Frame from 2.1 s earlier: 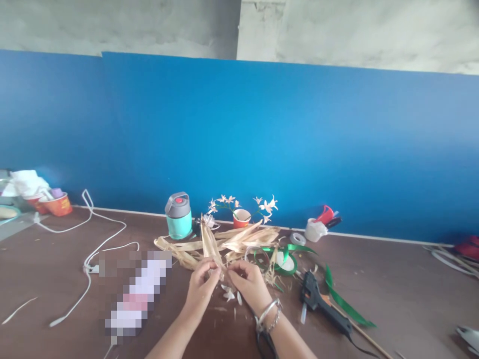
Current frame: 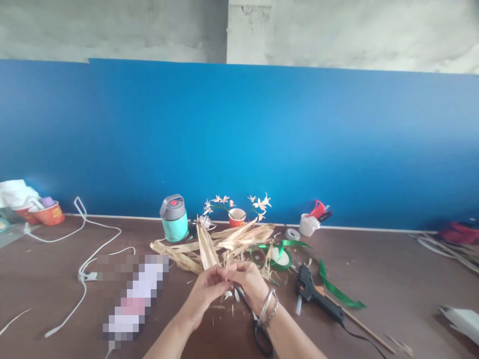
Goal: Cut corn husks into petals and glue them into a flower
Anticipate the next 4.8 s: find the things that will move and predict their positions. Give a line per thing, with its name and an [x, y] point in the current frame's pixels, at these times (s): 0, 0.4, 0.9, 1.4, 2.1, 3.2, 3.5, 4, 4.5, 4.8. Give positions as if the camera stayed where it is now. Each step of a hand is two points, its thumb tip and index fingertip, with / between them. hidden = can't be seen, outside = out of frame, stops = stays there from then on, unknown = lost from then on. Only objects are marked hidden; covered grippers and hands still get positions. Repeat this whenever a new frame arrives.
left hand: [232, 282]/[229, 282] [233, 278]/[235, 284] [229, 273]/[237, 286] [233, 278]/[233, 288] [233, 275]/[233, 288] [232, 273]/[234, 287] [232, 277]/[232, 293] [233, 282]/[225, 293] [233, 278]/[229, 292] [233, 278]/[232, 293]
right hand: [223, 272]/[229, 279] [223, 272]/[230, 278] [226, 270]/[229, 279] [226, 268]/[230, 275] [229, 263]/[234, 267] [233, 257]/[234, 268] [233, 258]/[230, 265] [233, 259]/[235, 267] [232, 259]/[239, 273] [231, 258]/[241, 270]

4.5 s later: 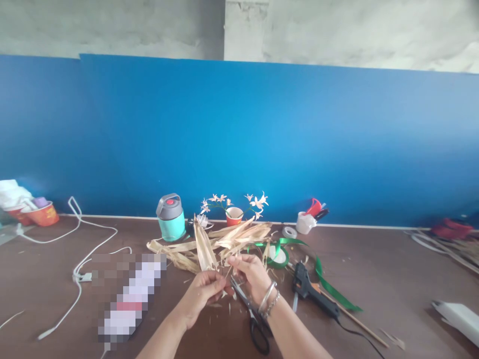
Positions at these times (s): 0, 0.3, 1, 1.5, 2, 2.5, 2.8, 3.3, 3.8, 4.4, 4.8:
thin corn husk strip: [228, 272] [228, 271] [228, 275] [229, 269] [230, 272] [231, 269] [231, 268] [225, 268] [215, 272] [219, 270] [222, 270]
left hand: [230, 277]/[226, 291] [229, 276]/[229, 292] [232, 286]/[219, 289] [228, 275]/[228, 287] [230, 285]/[220, 287] [226, 278]/[227, 287] [225, 279]/[222, 285] [223, 265]/[225, 285] [215, 263]/[210, 280] [225, 272]/[221, 283] [221, 272]/[220, 276]
right hand: [229, 258]/[236, 271] [228, 257]/[238, 268] [226, 258]/[239, 268] [235, 250]/[231, 258] [232, 253]/[244, 265] [235, 251]/[247, 265] [236, 249]/[248, 264] [229, 257]/[239, 270] [219, 277]/[216, 271] [223, 271]/[214, 275] [221, 265]/[223, 269]

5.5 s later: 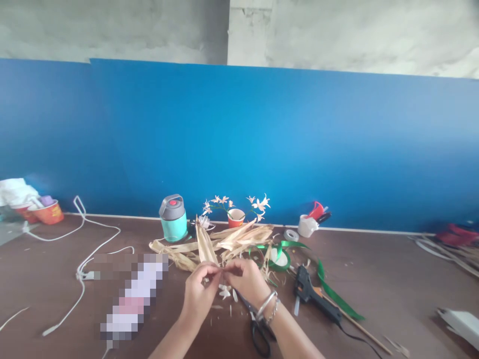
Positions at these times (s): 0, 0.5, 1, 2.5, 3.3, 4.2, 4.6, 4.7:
thin corn husk strip: [223, 269] [223, 271] [225, 273] [223, 276] [222, 272] [223, 279] stops
left hand: [219, 272]/[221, 276] [221, 273]/[221, 273] [219, 276]/[223, 277] [225, 278]/[220, 287] [220, 275]/[215, 282] [230, 280]/[222, 289] [229, 285]/[222, 291] [227, 284]/[220, 289]
right hand: [226, 274]/[222, 275] [227, 274]/[225, 277] [228, 276]/[224, 278] [231, 278]/[225, 278] [233, 276]/[223, 269] [231, 281]/[223, 281] stops

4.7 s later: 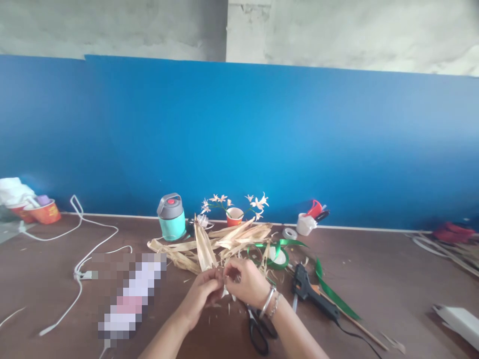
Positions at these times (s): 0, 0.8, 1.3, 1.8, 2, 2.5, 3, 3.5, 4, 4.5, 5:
thin corn husk strip: [224, 277] [223, 270] [221, 272] [218, 276] [219, 276] [219, 273] [210, 267] [215, 268] [223, 279] [222, 277] [226, 278]
left hand: [225, 282]/[219, 288] [222, 274]/[216, 283] [221, 271]/[215, 280] [222, 271]/[221, 282] [222, 272]/[219, 286] [221, 272]/[217, 286] [212, 263]/[210, 278] [215, 267]/[213, 282] [223, 280]/[220, 292] [222, 276]/[216, 290] [226, 277]/[227, 282]
right hand: [231, 281]/[224, 281] [228, 268]/[223, 270] [235, 274]/[223, 257] [221, 282]/[215, 273] [222, 280]/[215, 275] [228, 279]/[223, 273] outside/[201, 340] [230, 281]/[229, 260] [231, 281]/[229, 284] stops

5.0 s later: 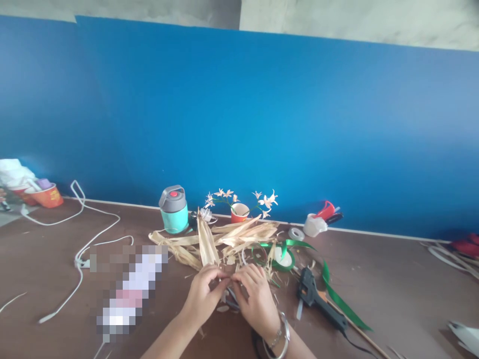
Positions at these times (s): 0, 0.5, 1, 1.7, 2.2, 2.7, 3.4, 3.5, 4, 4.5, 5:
left hand: [228, 278]/[230, 282] [227, 275]/[229, 273] [228, 277]/[231, 285] [228, 280]/[232, 288] [227, 278]/[229, 287] [230, 279]/[234, 279] [231, 275]/[232, 285] [232, 276]/[232, 288] [237, 282]/[237, 291] [235, 283]/[234, 293] [238, 282]/[236, 296]

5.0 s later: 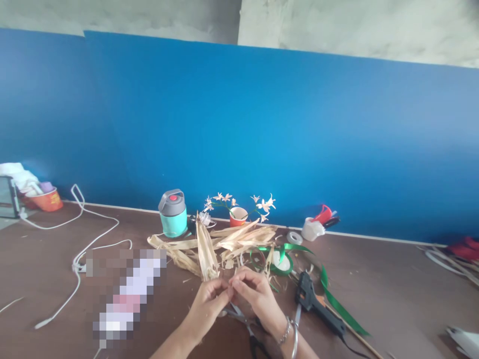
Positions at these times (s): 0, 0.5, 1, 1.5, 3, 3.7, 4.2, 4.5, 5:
black hot glue gun: [313, 302] [313, 302] [313, 302] [313, 302] [264, 293] [257, 306] stops
left hand: [235, 285]/[234, 301] [234, 285]/[235, 299] [235, 285]/[235, 299] [237, 288]/[238, 292] [237, 287]/[235, 291] [234, 286]/[233, 295] stops
right hand: [235, 280]/[233, 288] [236, 275]/[238, 286] [234, 282]/[231, 278] [233, 280]/[241, 289] [256, 303]/[256, 300] [250, 306]/[252, 315] [251, 308]/[253, 317] stops

